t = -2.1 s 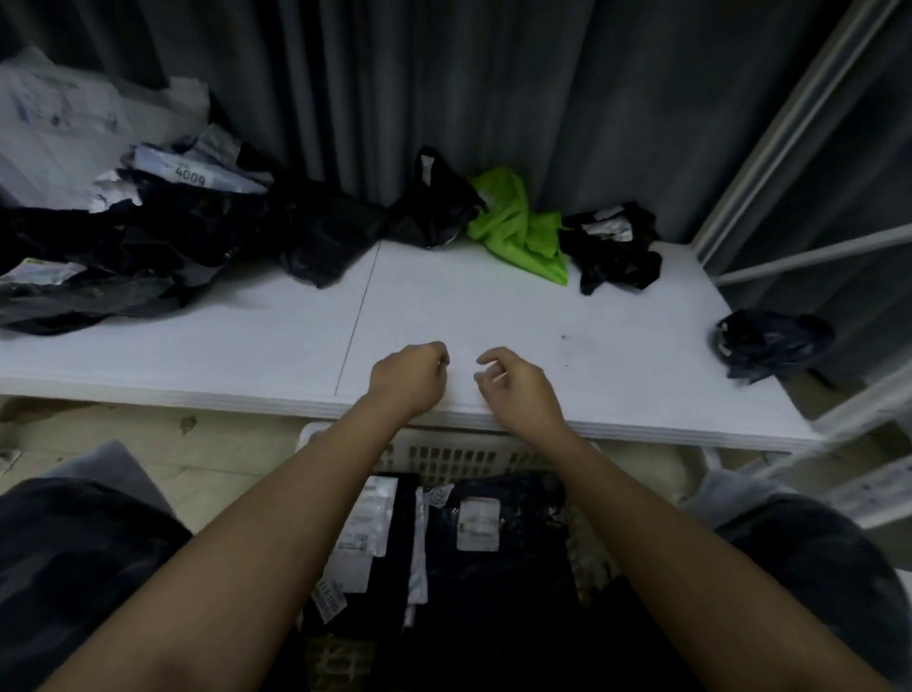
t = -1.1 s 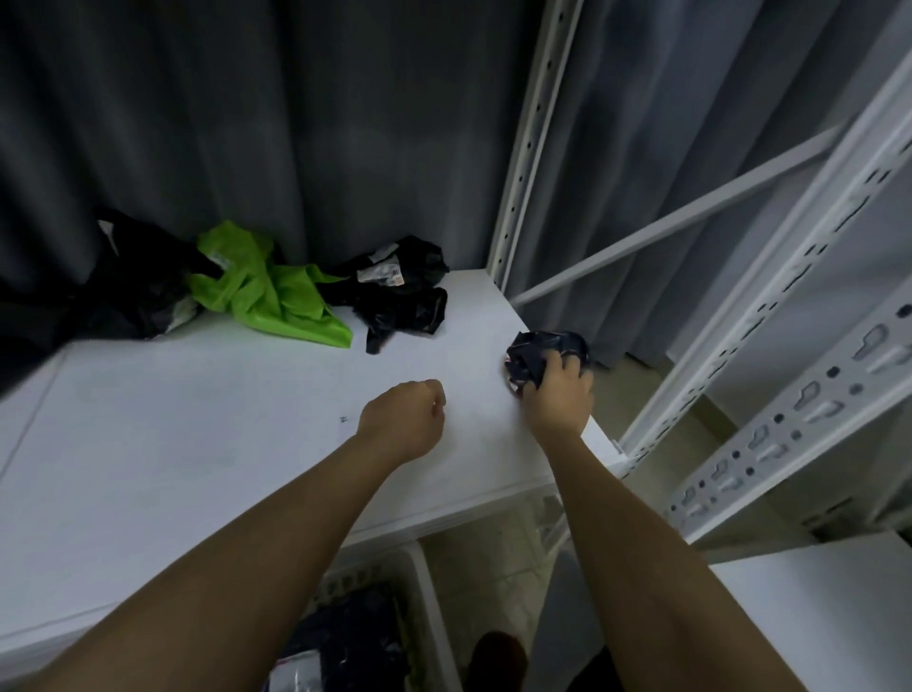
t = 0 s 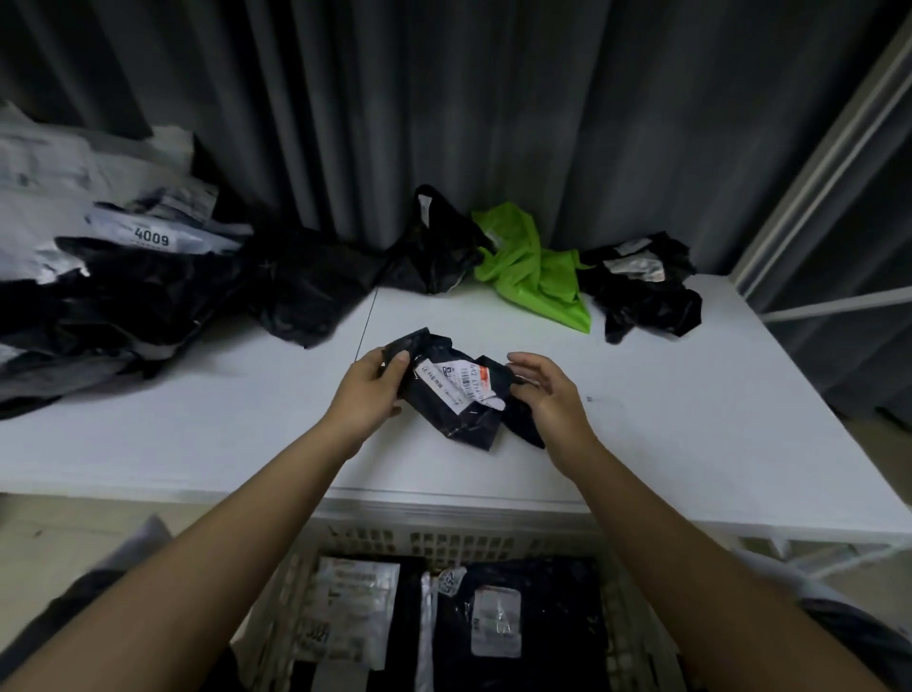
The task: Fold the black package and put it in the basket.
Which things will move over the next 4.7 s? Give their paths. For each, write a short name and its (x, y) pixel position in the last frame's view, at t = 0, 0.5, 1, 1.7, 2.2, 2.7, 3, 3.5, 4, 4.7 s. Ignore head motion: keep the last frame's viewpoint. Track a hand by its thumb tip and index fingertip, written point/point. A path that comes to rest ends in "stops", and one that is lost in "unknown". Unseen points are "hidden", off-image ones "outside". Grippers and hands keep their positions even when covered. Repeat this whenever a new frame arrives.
small navy-black plastic mailer: (459, 388) (449, 377) (469, 391) (481, 442) (485, 447) (477, 444) (487, 439) (483, 437) (491, 430) (499, 430)
left hand: (404, 349)/(412, 348) (411, 374)/(419, 371) (399, 395)/(410, 386) (409, 418)/(410, 423) (408, 417)/(405, 411) (393, 404)/(397, 407) (398, 406)/(398, 409) (421, 373)/(411, 368) (423, 388)/(405, 393) (411, 425)/(415, 396)
right hand: (513, 388)/(507, 360) (503, 384)/(501, 381) (552, 374)/(545, 373) (468, 435)/(464, 403) (466, 452)/(468, 422) (520, 414)/(526, 434) (559, 394)/(556, 415) (565, 379)/(565, 395) (588, 378)/(582, 396) (461, 436)/(457, 395)

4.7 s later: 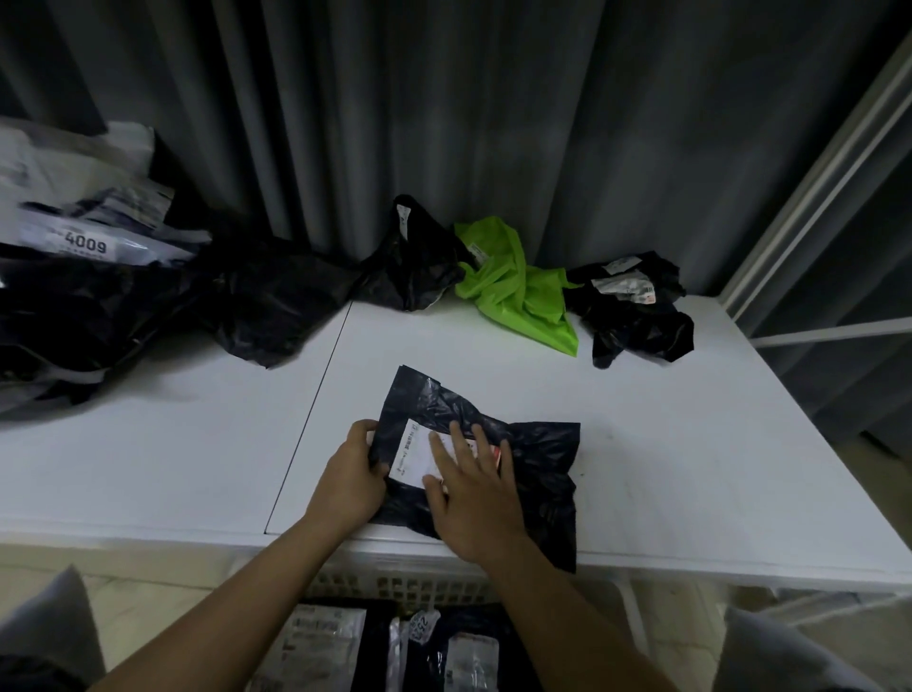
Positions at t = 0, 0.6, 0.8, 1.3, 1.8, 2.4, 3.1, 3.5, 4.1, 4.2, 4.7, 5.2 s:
left hand: (379, 459)/(385, 426) (373, 466)/(375, 428) (375, 464)/(372, 429) (447, 437)/(434, 413) (455, 442)/(453, 395) (464, 444)/(452, 398) (461, 466)/(461, 421) (461, 481)/(458, 426) (460, 479)/(456, 426) (459, 477)/(455, 425) (457, 474)/(453, 428) (452, 442)/(453, 399)
right hand: (433, 478)/(432, 425) (469, 494)/(491, 428) (470, 497)/(491, 429) (514, 417)/(515, 391) (543, 415)/(535, 394) (466, 447)/(482, 403) (463, 482)/(478, 426) (467, 485)/(481, 432) (458, 456)/(473, 407) stops

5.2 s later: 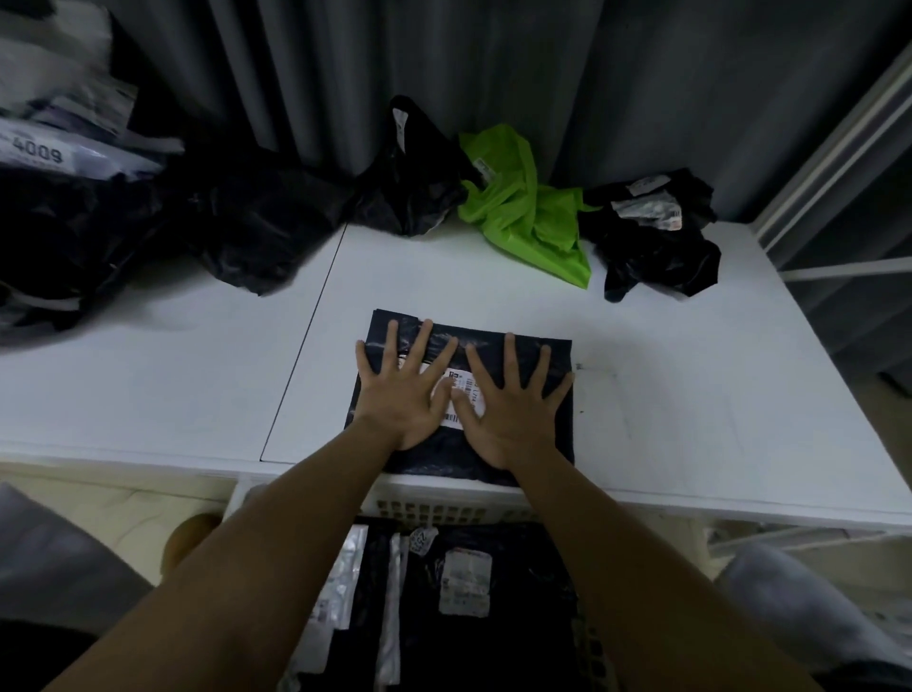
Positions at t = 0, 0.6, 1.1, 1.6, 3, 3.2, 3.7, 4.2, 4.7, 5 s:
small navy-black plastic mailer: (463, 399) (463, 401) (469, 396) (461, 424) (363, 608) (361, 603) (362, 604) (375, 543) stops
left hand: (449, 376)/(452, 332) (447, 377)/(453, 334) (428, 363)/(416, 319) (347, 437)/(340, 426) (259, 576)/(265, 571) (261, 558)/(279, 527) (317, 611)/(343, 546) (344, 590)/(316, 602) (509, 399)/(493, 393) (618, 301)/(612, 281)
right hand: (453, 388)/(473, 340) (453, 388)/(473, 341) (478, 382)/(497, 340) (563, 468)/(564, 424) (381, 620)/(392, 609) (373, 614)/(382, 614) (387, 591)/(394, 556) (397, 563)/(386, 552) (550, 416)/(540, 415) (662, 325)/(648, 305)

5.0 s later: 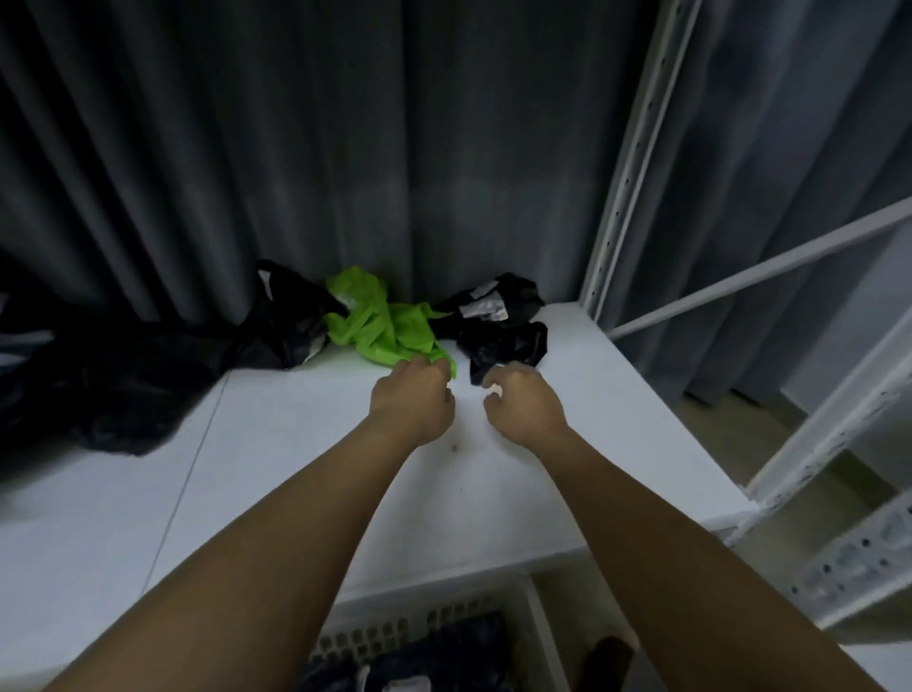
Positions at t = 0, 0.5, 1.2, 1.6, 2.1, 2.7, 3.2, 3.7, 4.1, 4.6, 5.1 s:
large glossy black plastic mailer: (493, 322) (494, 318) (535, 333) (464, 314) (301, 356) (287, 405) (258, 460) (298, 451) (291, 419) (300, 498) (324, 497)
left hand: (446, 384)/(443, 369) (478, 340)/(477, 323) (519, 339)/(491, 316) (407, 328)/(408, 320) (74, 374)/(119, 380) (8, 425)/(4, 405) (230, 495)/(272, 510) (162, 526)/(195, 492) (94, 496)/(120, 470) (198, 482)/(194, 447) (292, 467)/(289, 433)
right hand: (496, 394)/(485, 381) (508, 350)/(530, 301) (573, 290)/(578, 298) (497, 264)/(516, 283) (328, 398)/(317, 339) (360, 391)/(344, 371) (254, 541)/(237, 521) (363, 519)/(359, 476) (371, 458)/(363, 435) (285, 454)/(295, 432) (284, 489)/(296, 435)

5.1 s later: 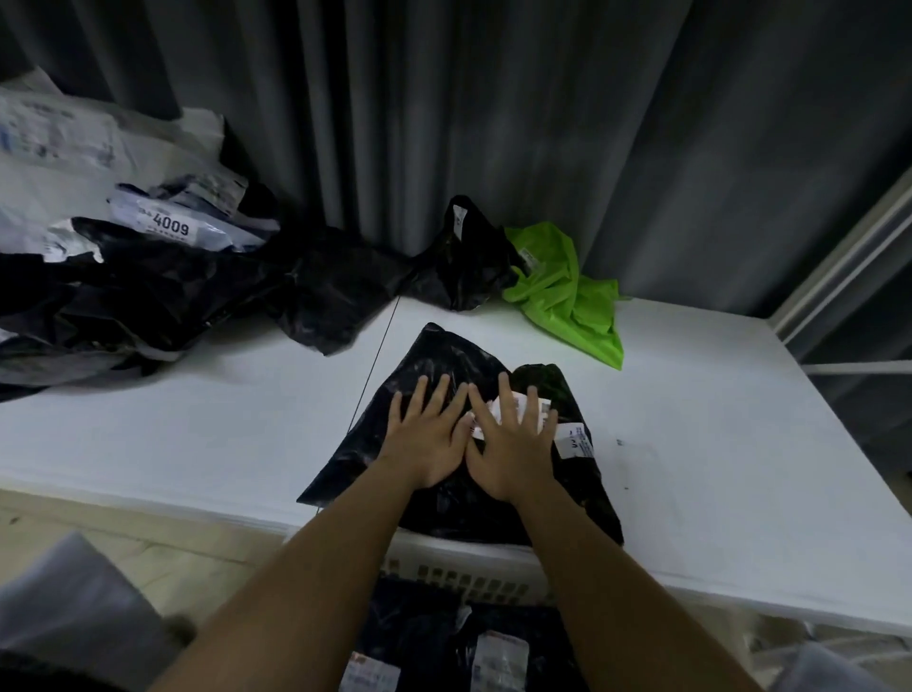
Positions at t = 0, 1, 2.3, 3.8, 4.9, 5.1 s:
large glossy black plastic mailer: (463, 445) (466, 446) (481, 449) (489, 442) (498, 466) (495, 464)
left hand: (468, 414)/(464, 378) (474, 426)/(466, 389) (474, 388)/(447, 348) (475, 383)/(454, 338) (405, 560)/(433, 488) (405, 574)/(439, 489)
right hand: (467, 434)/(471, 382) (464, 438)/(474, 391) (537, 363)/(545, 330) (500, 392)/(517, 353) (587, 592)/(579, 507) (573, 554)/(570, 488)

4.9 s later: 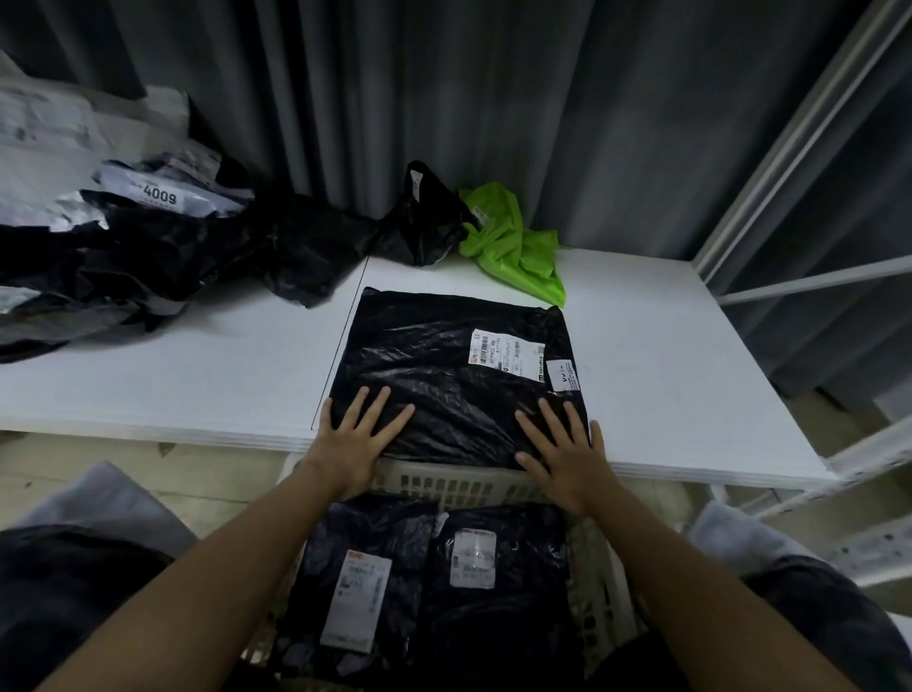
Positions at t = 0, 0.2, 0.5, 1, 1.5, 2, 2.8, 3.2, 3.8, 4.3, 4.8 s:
large glossy black plastic mailer: (456, 378) (454, 378) (456, 379) (457, 368) (460, 385) (465, 464) (451, 563) (464, 611) (486, 615) (485, 624) (474, 640)
left hand: (388, 459)/(405, 398) (388, 468)/(411, 403) (450, 384)/(430, 345) (458, 372)/(436, 333) (360, 376)/(334, 362) (450, 376)/(401, 294) (352, 460)/(335, 424) (372, 551)/(359, 509) (451, 613)/(457, 532) (425, 619)/(433, 568) (437, 480)/(424, 475)
right hand: (524, 455)/(523, 407) (513, 432)/(516, 394) (460, 373)/(480, 336) (457, 369)/(477, 333) (555, 389)/(582, 357) (552, 363)/(541, 348) (564, 491)/(558, 481) (557, 577)/(559, 572) (522, 601)/(523, 532) (515, 608)/(512, 578) (465, 483)/(478, 475)

